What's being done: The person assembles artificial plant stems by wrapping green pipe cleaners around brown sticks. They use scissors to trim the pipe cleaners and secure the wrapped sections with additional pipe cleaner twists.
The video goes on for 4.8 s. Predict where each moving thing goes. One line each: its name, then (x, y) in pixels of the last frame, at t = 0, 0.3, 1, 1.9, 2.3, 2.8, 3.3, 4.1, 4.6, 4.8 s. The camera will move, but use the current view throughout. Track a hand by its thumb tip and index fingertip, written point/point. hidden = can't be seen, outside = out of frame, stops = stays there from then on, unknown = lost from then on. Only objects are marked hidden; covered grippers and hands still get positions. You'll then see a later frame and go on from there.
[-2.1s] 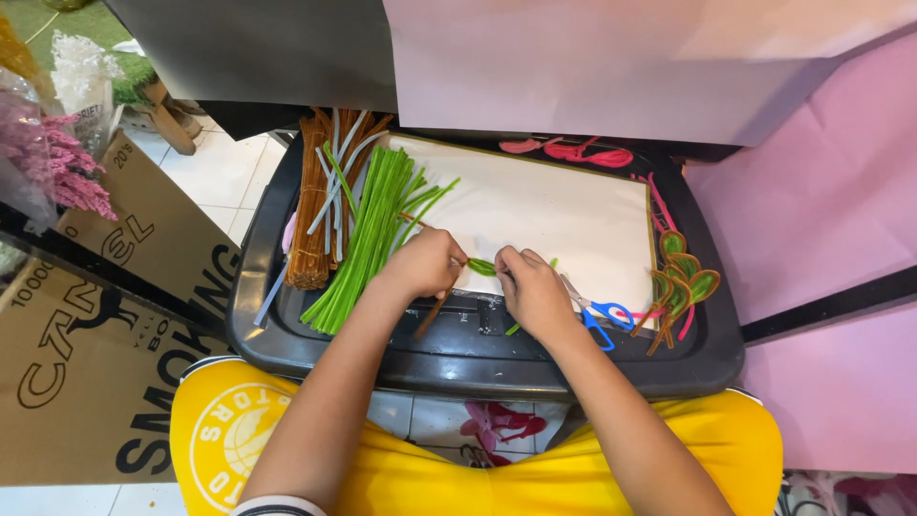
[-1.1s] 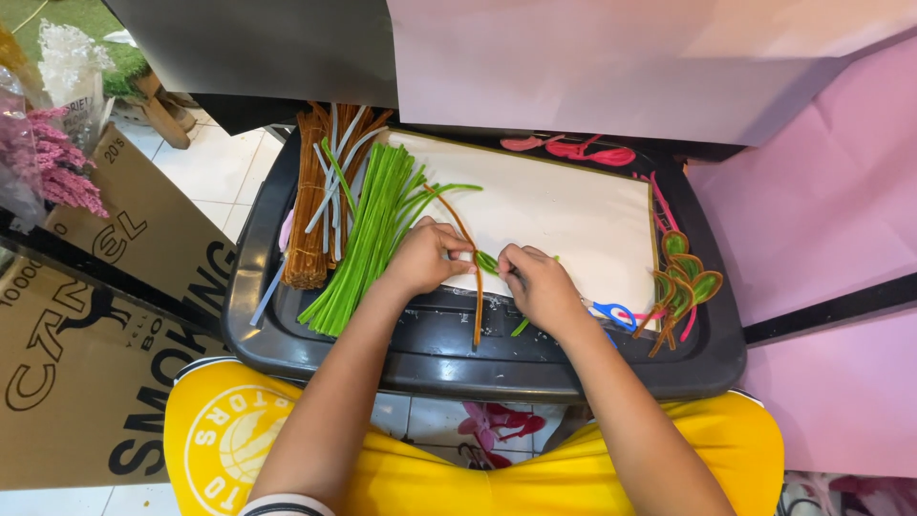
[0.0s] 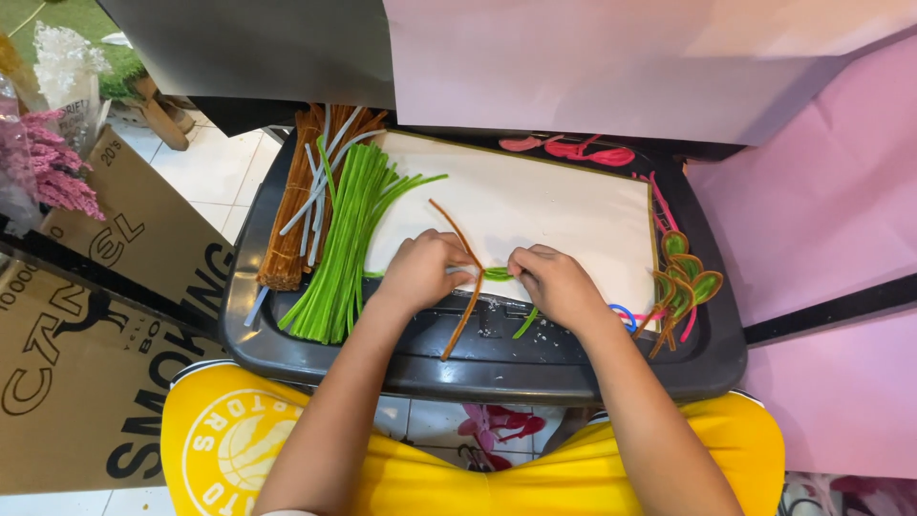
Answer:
green pipe cleaner leaf: (496, 272) (496, 273) (500, 272) (486, 271) (488, 270) (487, 271) (488, 270) (500, 276) (492, 274) (477, 272)
left hand: (468, 279)/(471, 266) (477, 278)/(476, 266) (490, 286)/(491, 275) (477, 281)/(474, 267) (473, 282)/(469, 262) (470, 274)/(478, 263) (476, 279)/(475, 273) (486, 279)/(483, 283) (476, 281)/(476, 280) (460, 276)/(461, 276)
right hand: (521, 276)/(519, 277) (524, 276)/(517, 277) (520, 277)/(516, 276) (513, 277)/(510, 279) (511, 277)/(510, 279) (511, 276)/(511, 278) (510, 277)/(510, 277) (487, 294)/(485, 267) (493, 292)/(488, 268) (496, 287)/(487, 271)

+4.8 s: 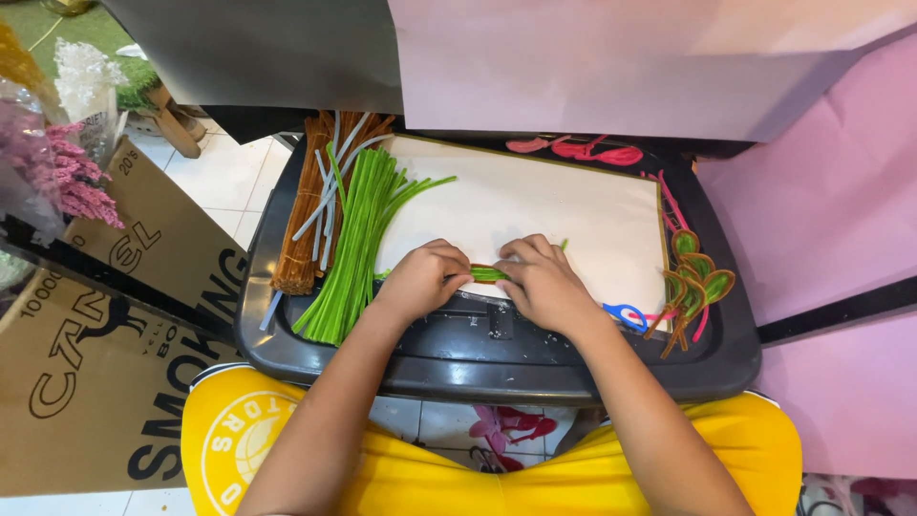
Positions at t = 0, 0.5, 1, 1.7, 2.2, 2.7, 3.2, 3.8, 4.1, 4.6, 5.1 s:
short green pipe cleaner offcut: (563, 247) (563, 247) (545, 285) (604, 269) stops
right hand: (506, 288)/(497, 272) (500, 285)/(489, 273) (531, 273)/(528, 266) (497, 282)/(483, 263) (505, 278)/(496, 272) (498, 280)/(493, 278) (494, 272)/(498, 275) (493, 282)/(492, 280) (495, 282)/(489, 276) (492, 282)/(496, 286) (495, 282)/(488, 273)

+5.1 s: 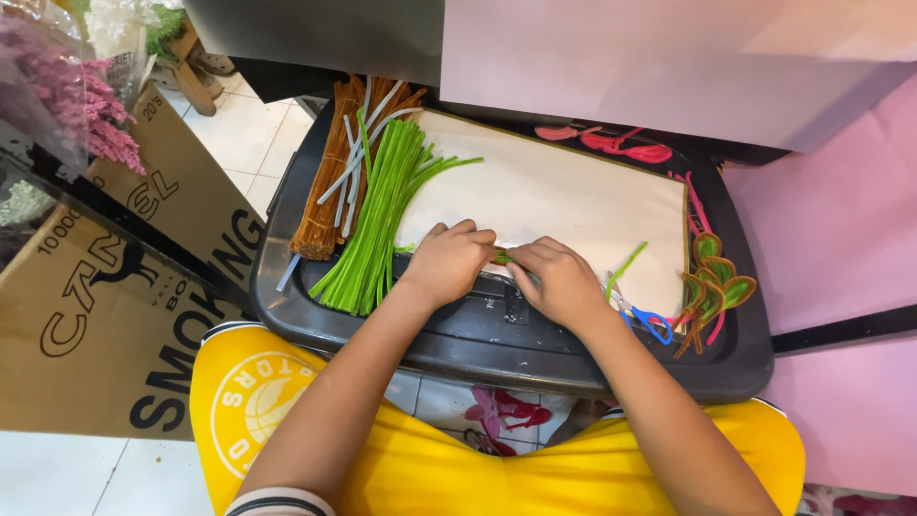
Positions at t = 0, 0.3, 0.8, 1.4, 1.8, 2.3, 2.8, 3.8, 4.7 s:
green pipe cleaner leaf: (500, 257) (501, 256) (502, 256) (477, 290) (494, 290) (502, 283) (502, 293) (487, 320) (489, 310)
brown pipe cleaner: (499, 251) (499, 252) (499, 252) (499, 260) (499, 266) (498, 274) (507, 281) (504, 309) hidden
left hand: (486, 258)/(484, 267) (485, 258)/(485, 267) (484, 260)/(486, 270) (501, 283)/(507, 284) (507, 290)/(515, 295) (507, 288)/(520, 286) (501, 291)/(514, 304) (503, 318)/(500, 341) (495, 309)/(491, 330)
right hand: (513, 266)/(507, 257) (510, 262)/(512, 264) (521, 263)/(513, 256) (507, 280)/(507, 282) (512, 287)/(511, 278) (525, 290)/(521, 283) (526, 290)/(518, 286) (516, 322)/(514, 327) (507, 309)/(508, 313)

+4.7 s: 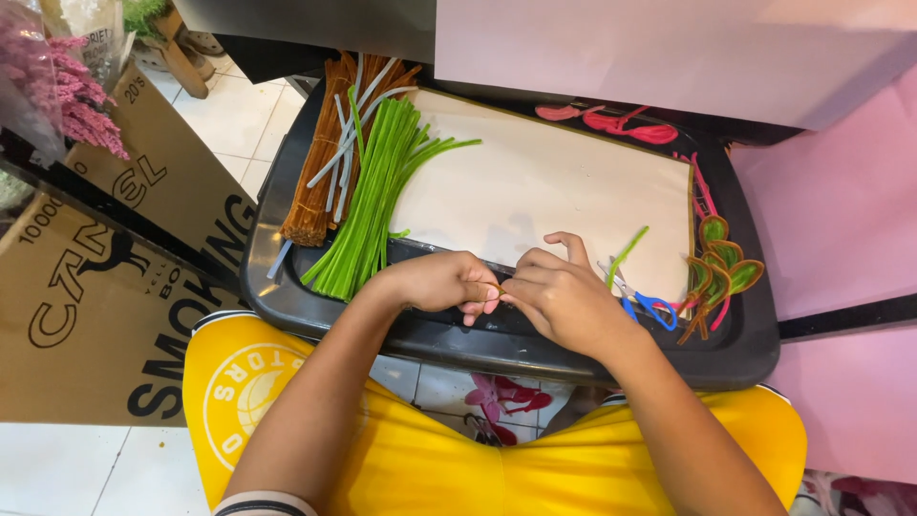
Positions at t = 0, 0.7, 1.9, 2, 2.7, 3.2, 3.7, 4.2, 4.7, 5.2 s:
green pipe cleaner leaf: (487, 297) (496, 267) (503, 290) (503, 299) (504, 281) (504, 269) (512, 278) (521, 288) (478, 249) (512, 285)
brown pipe cleaner: hidden (501, 260) (525, 290) (535, 306) (543, 239) (543, 249) (554, 246) (556, 256) (548, 244) (538, 263)
left hand: (493, 296)/(490, 317) (494, 273)/(490, 299) (518, 290)/(500, 308) (521, 313)/(507, 329) (518, 257)/(525, 253) (535, 261)/(537, 277) (527, 259)/(533, 244) (543, 267)/(544, 294) (523, 252)/(535, 241) (528, 268)/(530, 288)
right hand: (506, 296)/(507, 300) (516, 278)/(515, 276) (528, 278)/(522, 281) (534, 287)/(523, 291) (540, 253)/(539, 259) (540, 256)/(540, 256) (540, 252)/(536, 260) (541, 263)/(546, 269) (539, 256)/(536, 268) (530, 270)/(534, 280)

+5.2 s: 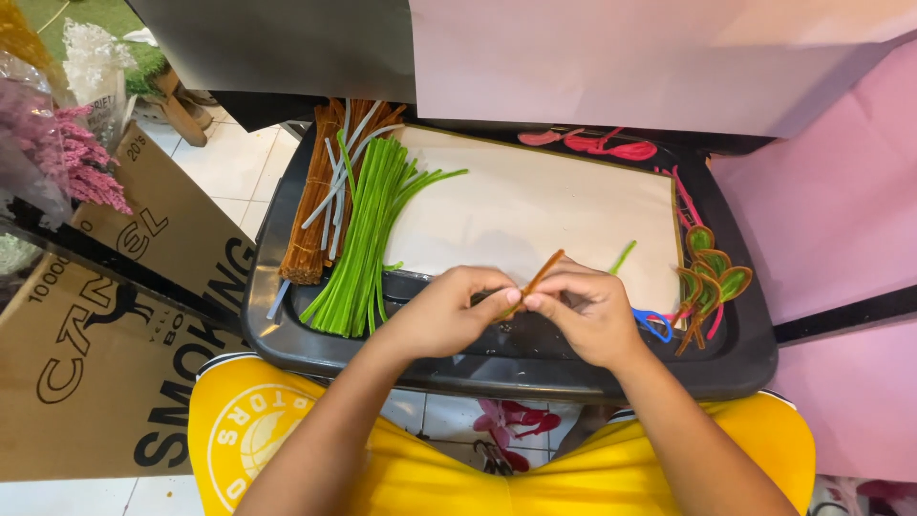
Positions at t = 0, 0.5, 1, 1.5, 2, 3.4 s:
green pipe cleaner leaf: (506, 310) (502, 302) (497, 295) (512, 298) hidden (558, 277)
brown pipe cleaner: (529, 287) (535, 277) (532, 279) (536, 290) (534, 268) (544, 286)
left hand: (519, 293)/(523, 312) (515, 288)/(520, 291) (523, 301)/(522, 301) (527, 293)/(524, 331) (511, 275)/(518, 265) (540, 303)/(542, 343)
right hand: (521, 294)/(526, 304) (530, 286)/(531, 294) (523, 283)/(518, 280) (528, 292)/(524, 290) (522, 281)/(522, 288) (547, 287)/(532, 282)

